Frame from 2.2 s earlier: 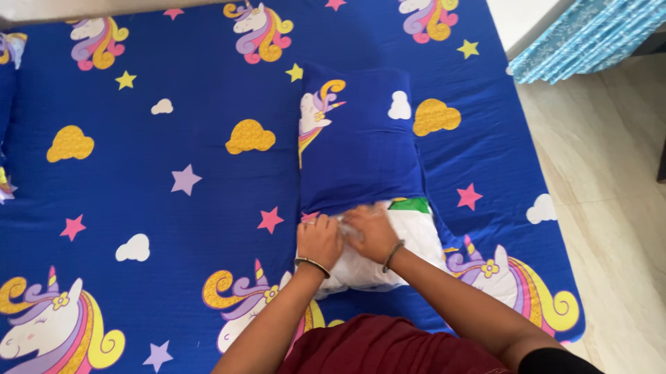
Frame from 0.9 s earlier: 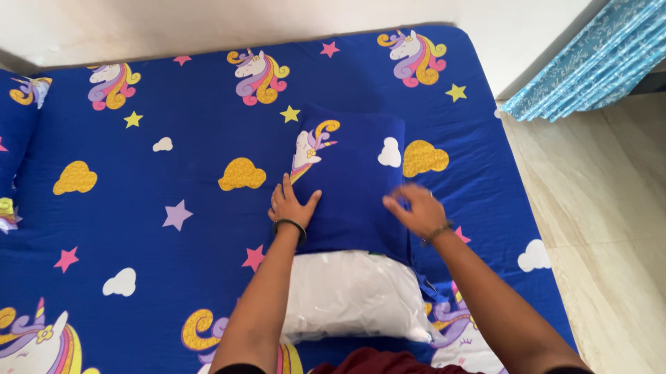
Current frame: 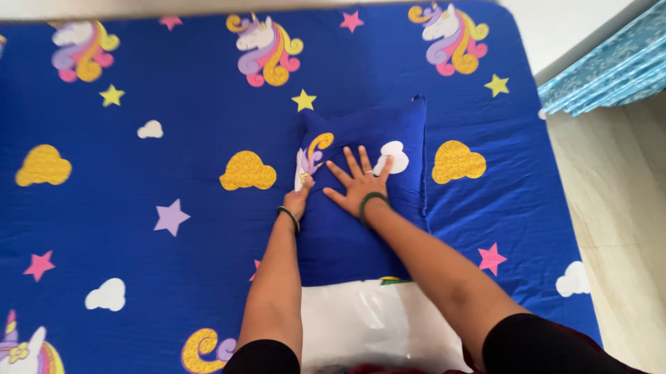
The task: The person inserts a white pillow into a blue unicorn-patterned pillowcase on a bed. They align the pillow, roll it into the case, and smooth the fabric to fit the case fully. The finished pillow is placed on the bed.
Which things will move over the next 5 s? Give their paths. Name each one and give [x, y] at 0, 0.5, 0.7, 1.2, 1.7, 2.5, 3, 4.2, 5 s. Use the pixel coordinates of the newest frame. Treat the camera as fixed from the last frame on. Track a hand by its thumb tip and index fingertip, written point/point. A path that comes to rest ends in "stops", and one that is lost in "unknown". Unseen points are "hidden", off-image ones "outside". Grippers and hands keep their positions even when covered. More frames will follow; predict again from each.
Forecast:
white plastic-wrapped pillow: [369, 320] outside outside outside outside outside outside outside outside
blue unicorn pillowcase: [359, 203] [404, 296] outside outside outside outside [451, 347] [483, 254] [501, 237]
left hand: [311, 176]/[308, 187] [335, 291]/[332, 267] [331, 347]/[305, 277] outside/[314, 366] [239, 370]/[258, 316] [243, 345]/[278, 291] [349, 322]/[342, 296] [422, 306]/[414, 276] [422, 302]/[427, 310]
right hand: [328, 191]/[332, 161] [540, 175]/[502, 156] outside/[599, 218] outside outside outside [565, 355]/[569, 350] outside/[492, 339] outside/[476, 331]

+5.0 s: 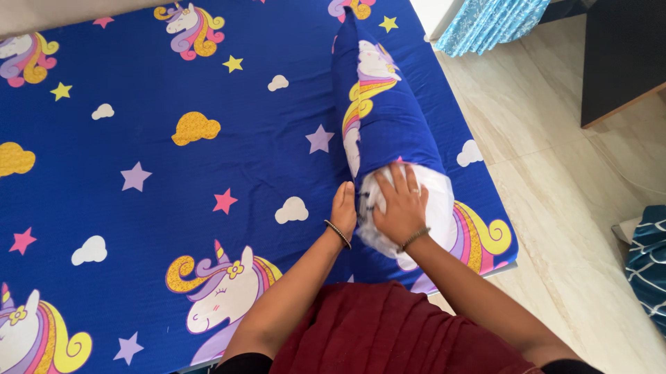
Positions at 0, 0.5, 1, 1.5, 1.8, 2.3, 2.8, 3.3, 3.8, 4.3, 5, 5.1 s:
white plastic-wrapped pillow: [421, 208] [410, 205] [406, 204] [385, 208] [372, 201] [370, 206] [352, 205] [357, 195] [375, 109] [361, 103] [361, 66] [361, 62]
blue unicorn pillowcase: [383, 109] [373, 111] [368, 116] [356, 112] [357, 109] [346, 114] [335, 112] [328, 109] [314, 56] [339, 153] [327, 132] [322, 127]
left hand: [350, 183]/[358, 192] [343, 202]/[329, 197] [329, 213]/[321, 197] [326, 210]/[314, 214] [329, 206]/[323, 211] [311, 221]/[302, 215] [296, 215]/[281, 211] [296, 209]/[295, 199] [286, 136]/[288, 132] [278, 144]/[276, 101] [276, 96]/[274, 84] [280, 99]/[271, 68]
right hand: [375, 209]/[377, 173] [362, 202]/[358, 169] [365, 202]/[362, 168] [320, 207]/[327, 179] [342, 241]/[328, 230] [317, 222]/[313, 215] [342, 267]/[317, 242] [326, 226]/[313, 223] [334, 126]/[308, 136] [331, 94]/[305, 104] [343, 143]/[343, 117] [343, 137]/[343, 115]

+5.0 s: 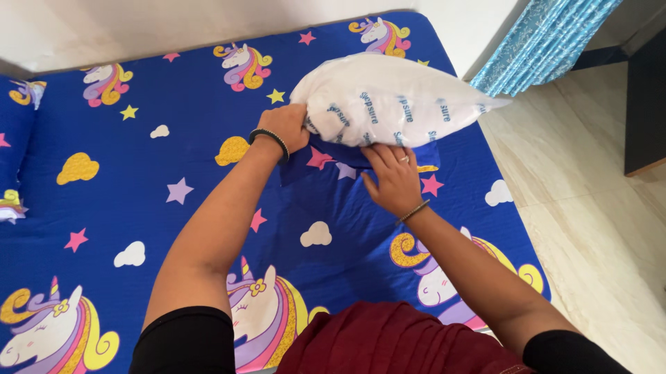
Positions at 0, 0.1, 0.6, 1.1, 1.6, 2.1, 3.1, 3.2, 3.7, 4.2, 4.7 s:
white plastic-wrapped pillow: [385, 102] [386, 98] [367, 112] [356, 104] [343, 121] [350, 176] [346, 196] [353, 193] [379, 204] [382, 197] [378, 208]
blue unicorn pillowcase: [349, 161] [345, 156] [348, 176] [405, 138] [365, 185] [358, 118] [345, 134] [348, 128] [365, 131] [359, 145] [359, 144]
left hand: [304, 126]/[302, 115] [307, 128]/[301, 101] [362, 144]/[392, 97] [361, 103]/[392, 83] [372, 132]/[395, 121] [386, 210]/[389, 201] [296, 211]/[307, 209] [306, 204]/[315, 202] [350, 205]/[352, 195] [338, 222]/[333, 223] [339, 219]/[330, 201]
right hand: [364, 173]/[365, 148] [364, 166]/[366, 146] [362, 177]/[357, 168] [392, 171]/[377, 147] [390, 191]/[395, 184] [407, 232]/[410, 212] [365, 237]/[376, 222] [369, 239]/[380, 224] [351, 285]/[345, 247] [350, 255]/[353, 233] [342, 262]/[352, 234]

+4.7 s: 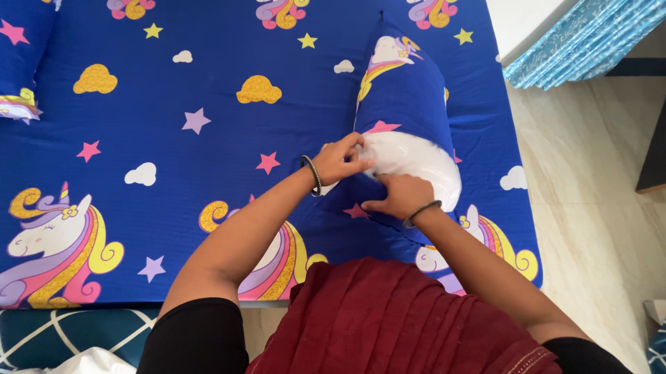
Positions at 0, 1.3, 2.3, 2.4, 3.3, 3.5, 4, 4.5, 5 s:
white plastic-wrapped pillow: [410, 163] [369, 179] [389, 170] [389, 170] [389, 170] [389, 170] [371, 208] stops
blue unicorn pillowcase: [404, 96] [375, 120] [388, 123] [387, 122] [377, 123] [380, 128] [364, 137] [362, 147] [364, 159]
left hand: [369, 168]/[362, 151] [357, 216]/[359, 195] [358, 180]/[354, 179] [358, 174]/[354, 172] [372, 160]/[381, 146] [370, 157]/[374, 152] [342, 195]/[349, 189] [339, 193]/[343, 191] [343, 90]/[335, 73]
right hand: [365, 210]/[378, 186] [383, 192]/[387, 187] [413, 173]/[418, 172] [412, 170]/[418, 169] [421, 178]/[422, 174] [414, 176]/[420, 173] [386, 190]/[387, 188] [382, 163]/[382, 160] [345, 109]/[350, 85]

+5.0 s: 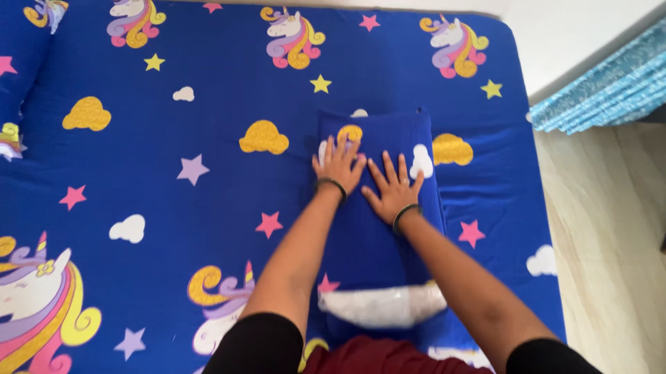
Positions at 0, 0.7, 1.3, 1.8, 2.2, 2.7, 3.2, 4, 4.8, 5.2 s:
white plastic-wrapped pillow: [380, 305] [380, 305] [380, 305] [390, 269] [402, 246] [374, 263] [375, 266] [382, 248] [397, 262] [375, 253]
blue unicorn pillowcase: [377, 218] [377, 218] [377, 218] [382, 180] [390, 182] [385, 178] [385, 181] [391, 187] [388, 205] [392, 206]
left hand: [362, 161]/[354, 137] [349, 139]/[332, 132] [371, 114]/[348, 111] [327, 202]/[334, 213] [342, 233]/[333, 227] [342, 289]/[331, 259] [355, 301]/[362, 260] [349, 260]/[360, 249] [389, 248]/[371, 217] [356, 231]/[380, 226]
right hand: [363, 188]/[372, 158] [361, 149]/[371, 127] [381, 123]/[390, 104] [436, 196]/[441, 192] [462, 227]/[445, 226] [393, 283]/[396, 255] [377, 306]/[371, 263] [374, 270]/[368, 257] [449, 249]/[440, 237] [400, 233]/[412, 182]

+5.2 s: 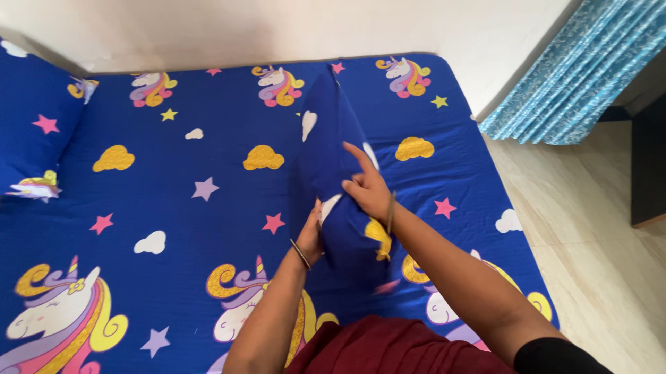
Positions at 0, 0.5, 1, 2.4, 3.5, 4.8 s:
blue unicorn pillowcase: [341, 177] [370, 198] [359, 195] [339, 145] [339, 145] [357, 183]
left hand: [320, 204]/[341, 203] [317, 237]/[326, 244] [332, 251]/[327, 258] [343, 162]/[333, 147] [346, 159]/[341, 145] [337, 239]/[312, 233]
right hand: [345, 187]/[345, 148] [347, 239]/[338, 224] [370, 235]/[377, 209] [349, 168]/[351, 154] [352, 160]/[359, 141] [425, 222]/[431, 221]

